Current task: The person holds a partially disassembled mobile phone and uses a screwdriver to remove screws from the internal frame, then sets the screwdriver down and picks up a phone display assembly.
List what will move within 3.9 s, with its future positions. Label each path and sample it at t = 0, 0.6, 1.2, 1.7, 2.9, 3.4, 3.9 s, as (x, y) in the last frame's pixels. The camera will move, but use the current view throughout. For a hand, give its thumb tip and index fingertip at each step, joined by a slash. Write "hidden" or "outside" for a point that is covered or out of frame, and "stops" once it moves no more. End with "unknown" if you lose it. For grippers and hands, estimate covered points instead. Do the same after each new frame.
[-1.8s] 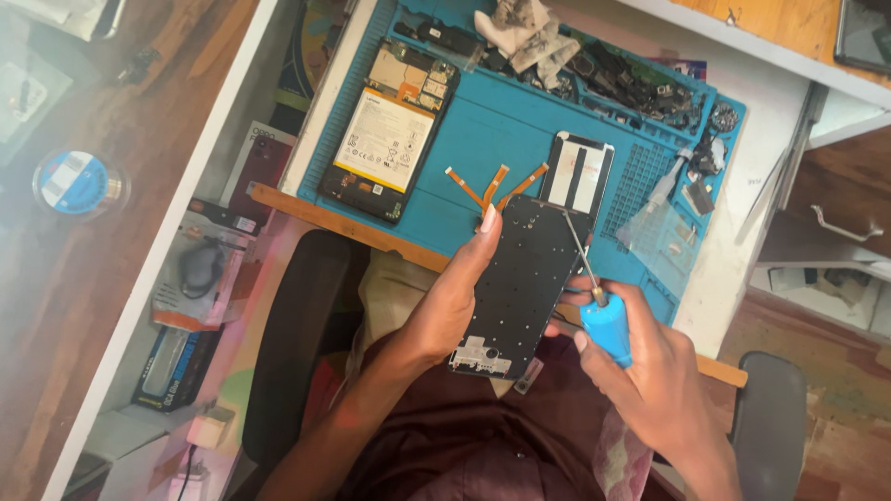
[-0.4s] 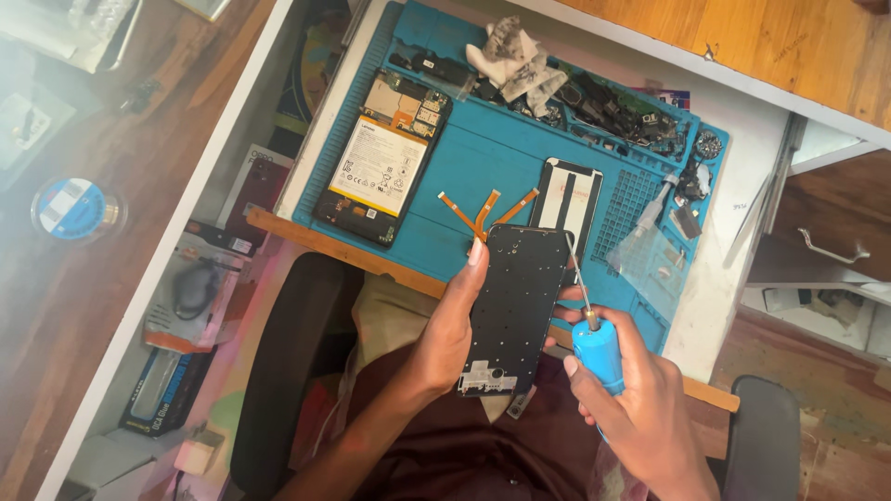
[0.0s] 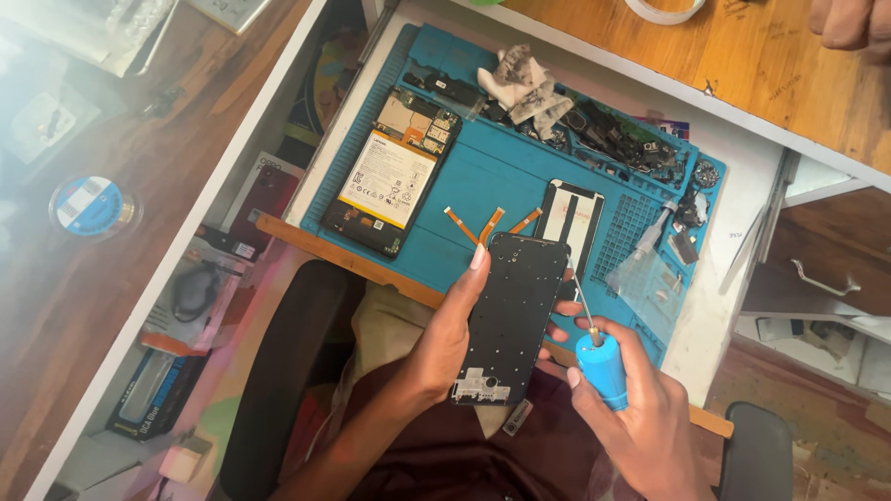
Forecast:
black phone midframe: (508, 321) (513, 330) (507, 339) (504, 339) (503, 340) (499, 353) (513, 372)
blue electric screwdriver: (603, 372) (617, 366) (616, 361) (632, 369) (623, 365) (647, 380) (615, 379)
left hand: (474, 246)/(561, 268) (485, 253)/(563, 248) (491, 255)/(569, 263) (479, 244)/(571, 259) (488, 257)/(572, 267) (478, 247)/(577, 264) (497, 262)/(580, 265)
right hand: (573, 370)/(593, 322) (588, 371)/(605, 312) (597, 373)/(606, 314) (607, 376)/(618, 312) (593, 375)/(610, 304) (611, 380)/(629, 319) (586, 393)/(603, 331)

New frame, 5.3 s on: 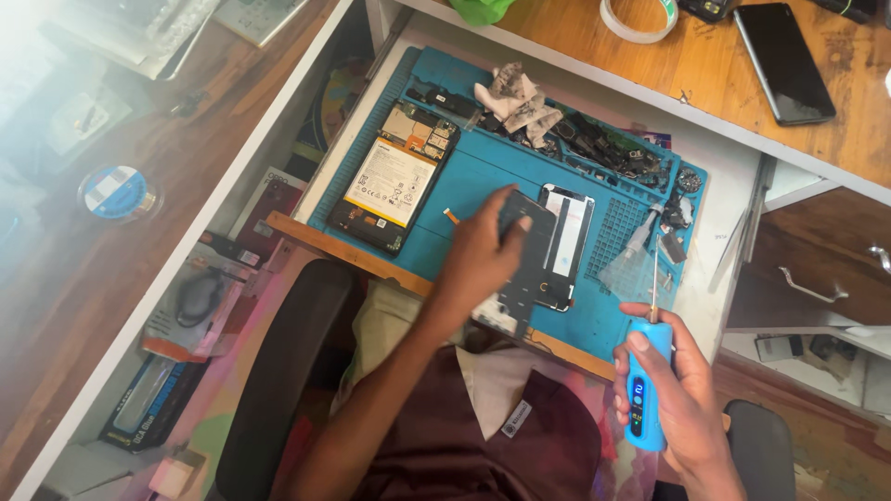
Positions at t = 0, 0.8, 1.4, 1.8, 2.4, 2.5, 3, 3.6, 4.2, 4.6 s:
black phone midframe: (518, 264) (466, 246) (483, 250) (474, 256) stops
blue electric screwdriver: (647, 379) (641, 381) (620, 398) (581, 421) (574, 411) (576, 416) (610, 458) (609, 469) (577, 500) (607, 475)
left hand: (526, 219)/(512, 186) (472, 197)/(452, 151) (479, 210)/(461, 193) (596, 319)/(623, 311) (569, 312)/(597, 327) (567, 309)/(595, 328) (602, 331)/(646, 311) (601, 346)/(638, 355) (512, 265)/(553, 280) (570, 323)/(584, 292)
right hand: (634, 340)/(624, 310) (623, 339)/(616, 312) (623, 353)/(594, 324) (589, 381)/(579, 338) (550, 409)/(582, 357) (553, 414)/(581, 358) (650, 439)/(587, 373) (660, 456)/(581, 409) (616, 495)/(550, 445) (657, 455)/(580, 413)

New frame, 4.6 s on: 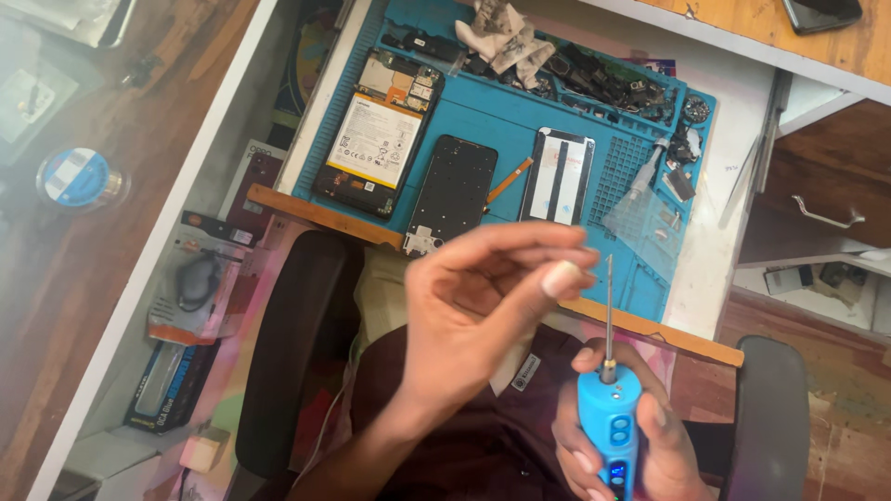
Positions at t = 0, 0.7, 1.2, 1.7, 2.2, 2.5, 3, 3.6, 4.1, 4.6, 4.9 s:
blue electric screwdriver: (610, 424) (631, 431) (628, 411) (629, 429) (625, 431) (628, 435) (642, 460) (650, 441) (663, 420) (655, 421) (652, 427)
left hand: (560, 271)/(574, 236) (599, 291)/(619, 279) (588, 250)/(596, 225) (568, 265)/(581, 248) (563, 266)/(578, 249) (570, 270)/(590, 270) (503, 208)/(525, 217) (558, 255)/(577, 267) (554, 250)/(578, 255) (532, 265)/(536, 277) (495, 298)/(499, 327)
right hand: (661, 401)/(581, 365) (663, 382)/(613, 391) (659, 354)/(594, 357) (655, 374)/(595, 390) (656, 381)/(594, 394) (666, 389)/(591, 397) (687, 431)/(606, 435) (698, 409)/(616, 403) (716, 373)/(634, 362) (704, 378)/(622, 366) (702, 391)/(614, 375)

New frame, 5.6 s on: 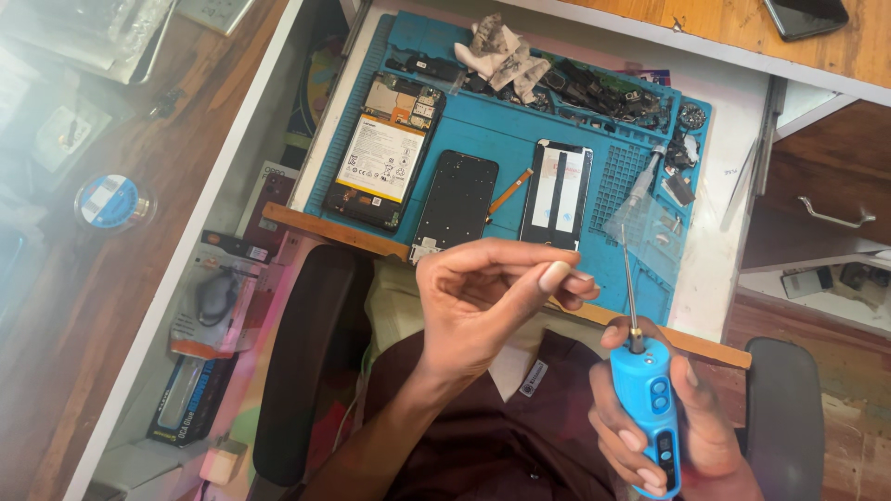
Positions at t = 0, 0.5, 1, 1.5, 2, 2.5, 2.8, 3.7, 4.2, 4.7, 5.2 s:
black phone midframe: (454, 207) (454, 207) (454, 207) (454, 207) (454, 207) (454, 207) (454, 207) (483, 203) (492, 233) (526, 186) (511, 206)
blue electric screwdriver: (647, 404) (624, 368) (638, 327) (744, 303) (747, 305) outside (661, 334) (611, 343) (623, 356) (627, 409) (628, 416)
left hand: (555, 274)/(566, 256) (842, 325)/(843, 307) outside (666, 278)/(675, 237) (631, 285)/(628, 261) (528, 293)/(535, 273) (564, 259)/(572, 225) (506, 220)/(452, 155) (475, 212)/(496, 195) (411, 166)/(518, 121) (347, 227)/(465, 110)
right hand: (692, 356)/(609, 341) (649, 326)/(596, 297) (667, 292)/(618, 274) (705, 283)/(763, 245) (706, 275)/(768, 262) (876, 234)/(864, 242) (668, 287)/(647, 275) (602, 303)/(587, 284) (611, 317)/(595, 286) (618, 419)/(589, 339) (613, 424)/(582, 338)

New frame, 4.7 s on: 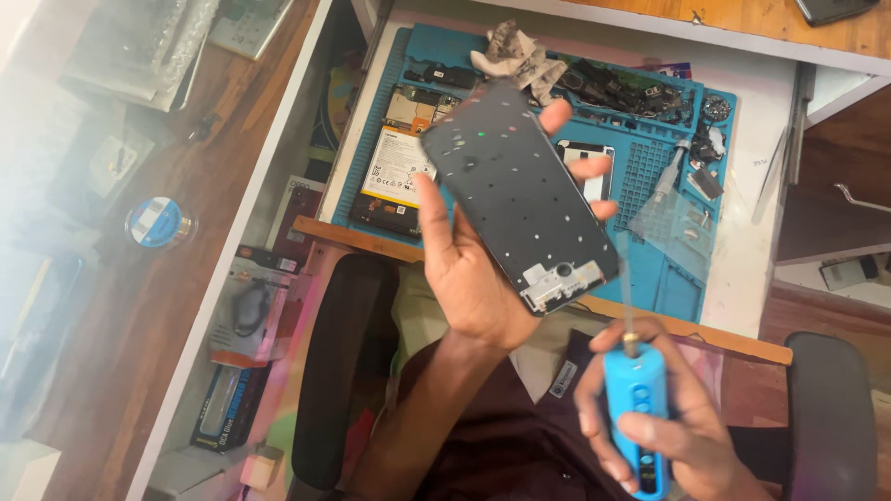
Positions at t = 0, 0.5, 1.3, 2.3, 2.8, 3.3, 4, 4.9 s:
black phone midframe: (518, 198) (491, 220) (473, 212) (483, 221) (451, 202) (496, 224) (434, 207) (427, 214)
blue electric screwdriver: (638, 411) (639, 418) (634, 413) (633, 401) (633, 392) (636, 386) (649, 402) (623, 397)
left hand: (415, 180)/(516, 132) (355, 241)/(462, 126) (356, 241)/(485, 152) (381, 201)/(511, 147) (352, 192)/(459, 127) (400, 193)/(518, 141) (328, 218)/(435, 135) (338, 255)/(434, 164)
right hand: (628, 421)/(597, 342) (624, 427)/(591, 342) (624, 421)/(590, 339) (606, 400)/(598, 320) (610, 395)/(595, 316) (606, 387)/(604, 310) (615, 405)/(606, 321) (594, 396)/(582, 313)

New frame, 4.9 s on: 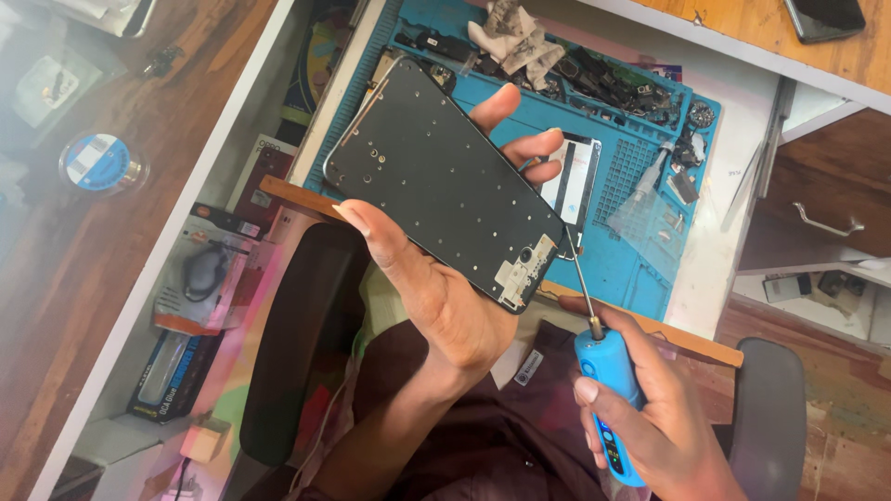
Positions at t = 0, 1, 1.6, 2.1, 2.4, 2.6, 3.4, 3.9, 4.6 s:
black phone midframe: (445, 185) (430, 197) (447, 185) (463, 183) (472, 184) (488, 190) (489, 217) (505, 230) (522, 268)
blue electric screwdriver: (611, 394) (613, 407) (618, 395) (619, 390) (616, 387) (621, 383) (625, 389) (610, 385) (680, 354)
left hand: (341, 221)/(456, 131) (323, 232)/(442, 145) (337, 157)/(479, 115) (361, 137)/(528, 118) (374, 132)/(525, 105) (396, 129)/(543, 122) (405, 163)/(539, 144) (426, 173)/(551, 158) (439, 188)/(542, 144)
right hand: (583, 391)/(577, 306) (583, 401)/(577, 319) (592, 399)/(584, 317) (593, 391)/(590, 314) (591, 387)/(584, 313) (588, 381)/(585, 303) (589, 383)/(586, 310) (583, 386)/(589, 321) (637, 352)/(658, 275)

